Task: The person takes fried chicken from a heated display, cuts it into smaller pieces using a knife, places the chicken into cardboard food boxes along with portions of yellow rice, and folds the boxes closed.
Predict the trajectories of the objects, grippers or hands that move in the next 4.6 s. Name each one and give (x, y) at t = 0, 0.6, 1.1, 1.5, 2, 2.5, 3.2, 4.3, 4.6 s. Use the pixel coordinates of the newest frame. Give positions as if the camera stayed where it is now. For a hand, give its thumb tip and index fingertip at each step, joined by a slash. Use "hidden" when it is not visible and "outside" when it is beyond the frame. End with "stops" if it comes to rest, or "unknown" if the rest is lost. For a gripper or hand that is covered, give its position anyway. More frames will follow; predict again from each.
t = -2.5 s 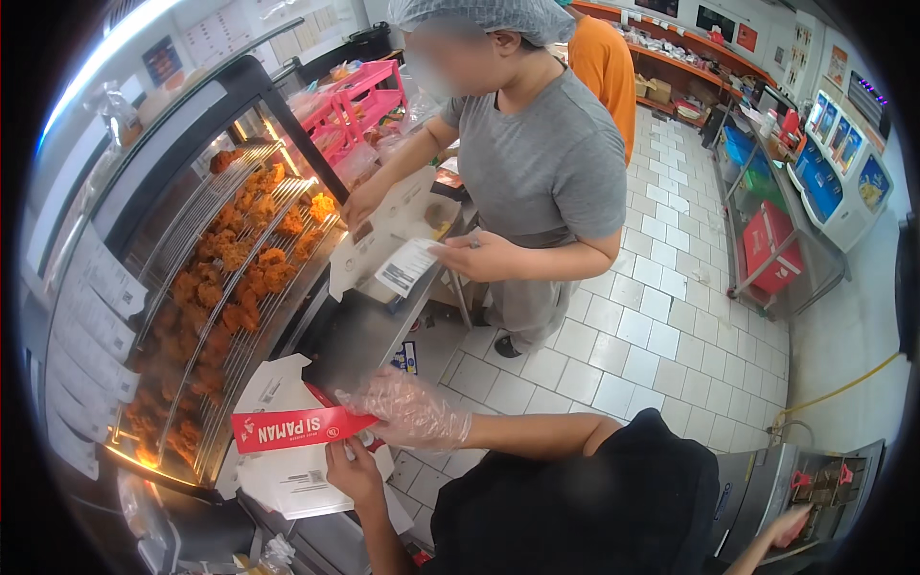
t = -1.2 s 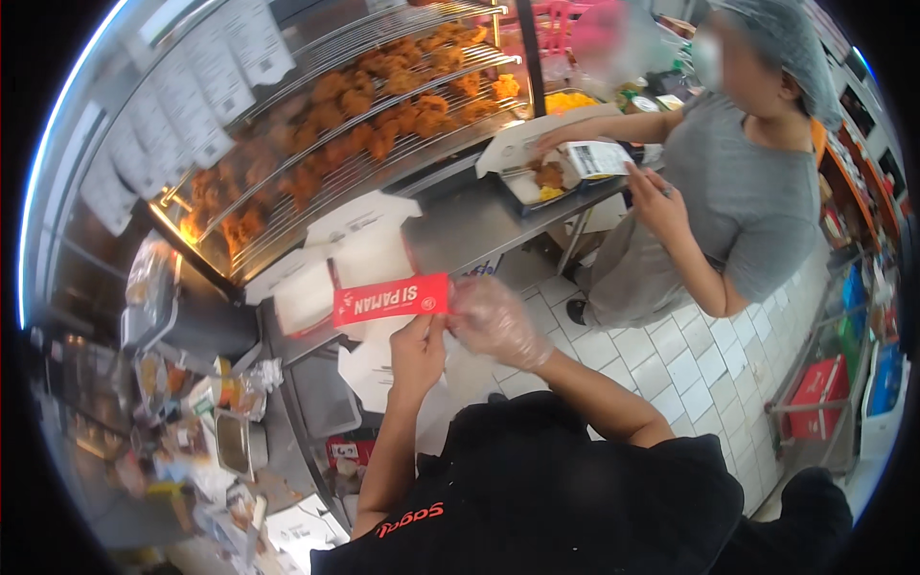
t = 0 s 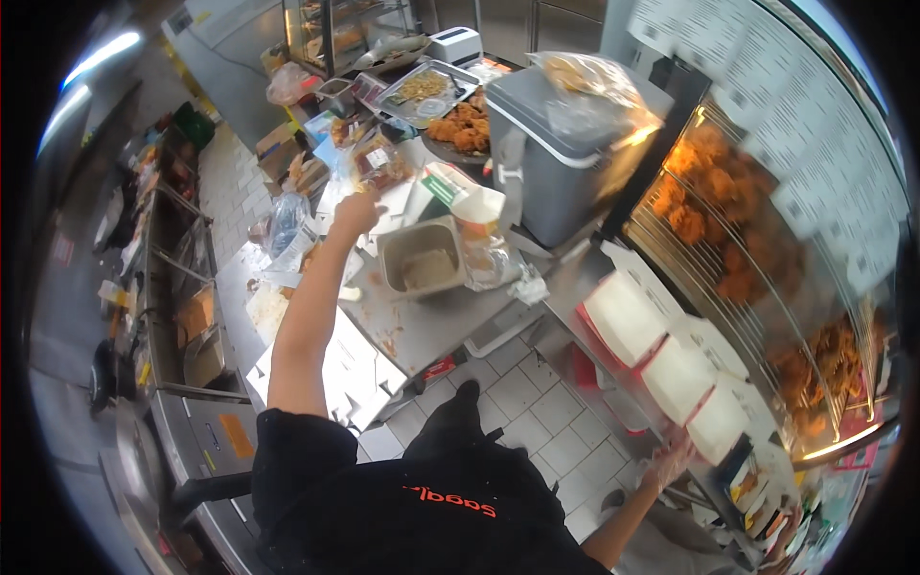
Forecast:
large white and red flat box blank: hidden (389, 214) (389, 214) (389, 214) (389, 214) (389, 214) (397, 208) (257, 230) (201, 251)
green and red flat box blanks with white backs: (385, 204) (375, 187) (368, 198) (369, 185) (357, 172) (343, 144) (350, 136) (378, 105) (388, 158)
paper order receipt: hidden (338, 221) hidden hidden hidden (274, 280) (374, 265) (278, 321) (225, 357)
clear packet of brown sauce: (378, 161) (378, 161) (372, 159) (363, 153) (354, 140) hidden hidden hidden hidden
left hand: (394, 210)/(381, 203) (378, 178)/(377, 178) (376, 217)/(371, 217) (336, 198)/(333, 199) (327, 154)/(327, 154) (344, 217)/(340, 216) (368, 218)/(360, 223) (225, 246)/(226, 241) (161, 297)/(160, 287)
right hand: (686, 439)/(692, 437) (605, 434)/(608, 435) (475, 246)/(487, 251) (414, 210)/(421, 206) (402, 241)/(390, 232) (350, 153)/(352, 150) (361, 142)/(362, 132) (366, 98)/(380, 99) (364, 198)/(365, 193)

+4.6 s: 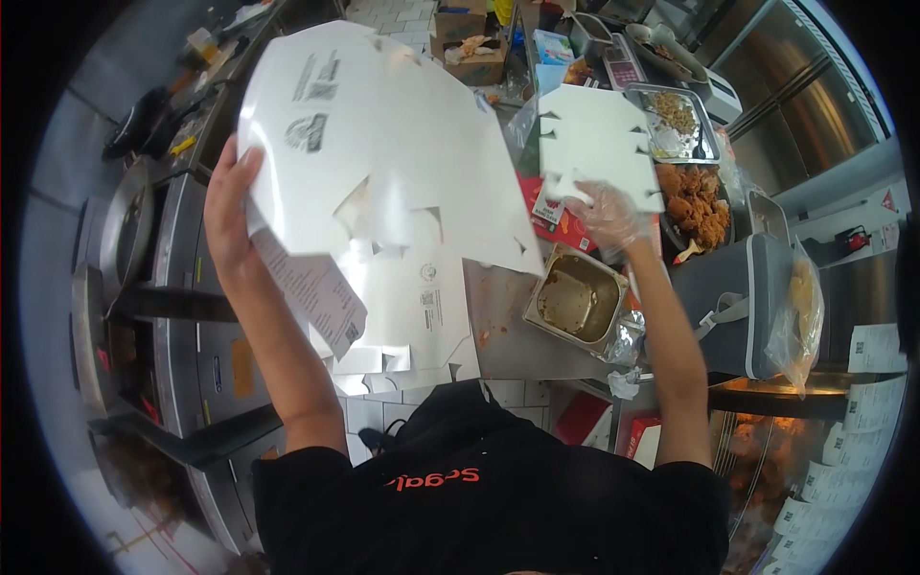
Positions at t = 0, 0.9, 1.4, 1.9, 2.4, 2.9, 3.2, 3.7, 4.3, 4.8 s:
large white and red flat box blank: (381, 155) (589, 347) (605, 490) (590, 561) (577, 573) (608, 559) (592, 540) (571, 543) (581, 563) outside
paper order receipt: (316, 295) hidden hidden (518, 529) (538, 536) (632, 530) (516, 511) (523, 550) (512, 498) (559, 508)
left hand: (254, 157)/(258, 132) (458, 339)/(482, 303) (563, 506)/(574, 498) (563, 560)/(579, 553) (584, 558)/(594, 550) (692, 551)/(720, 532) (604, 527)/(604, 514) (556, 570)/(564, 565) (567, 532)/(582, 520) (606, 512)/(606, 509)
right hand: (573, 193)/(571, 182) (638, 437)/(644, 402) (595, 526)/(605, 523) (562, 568)/(568, 565) outside outside (546, 571)/(554, 562) (551, 564)/(553, 558) (538, 573)/outside outside

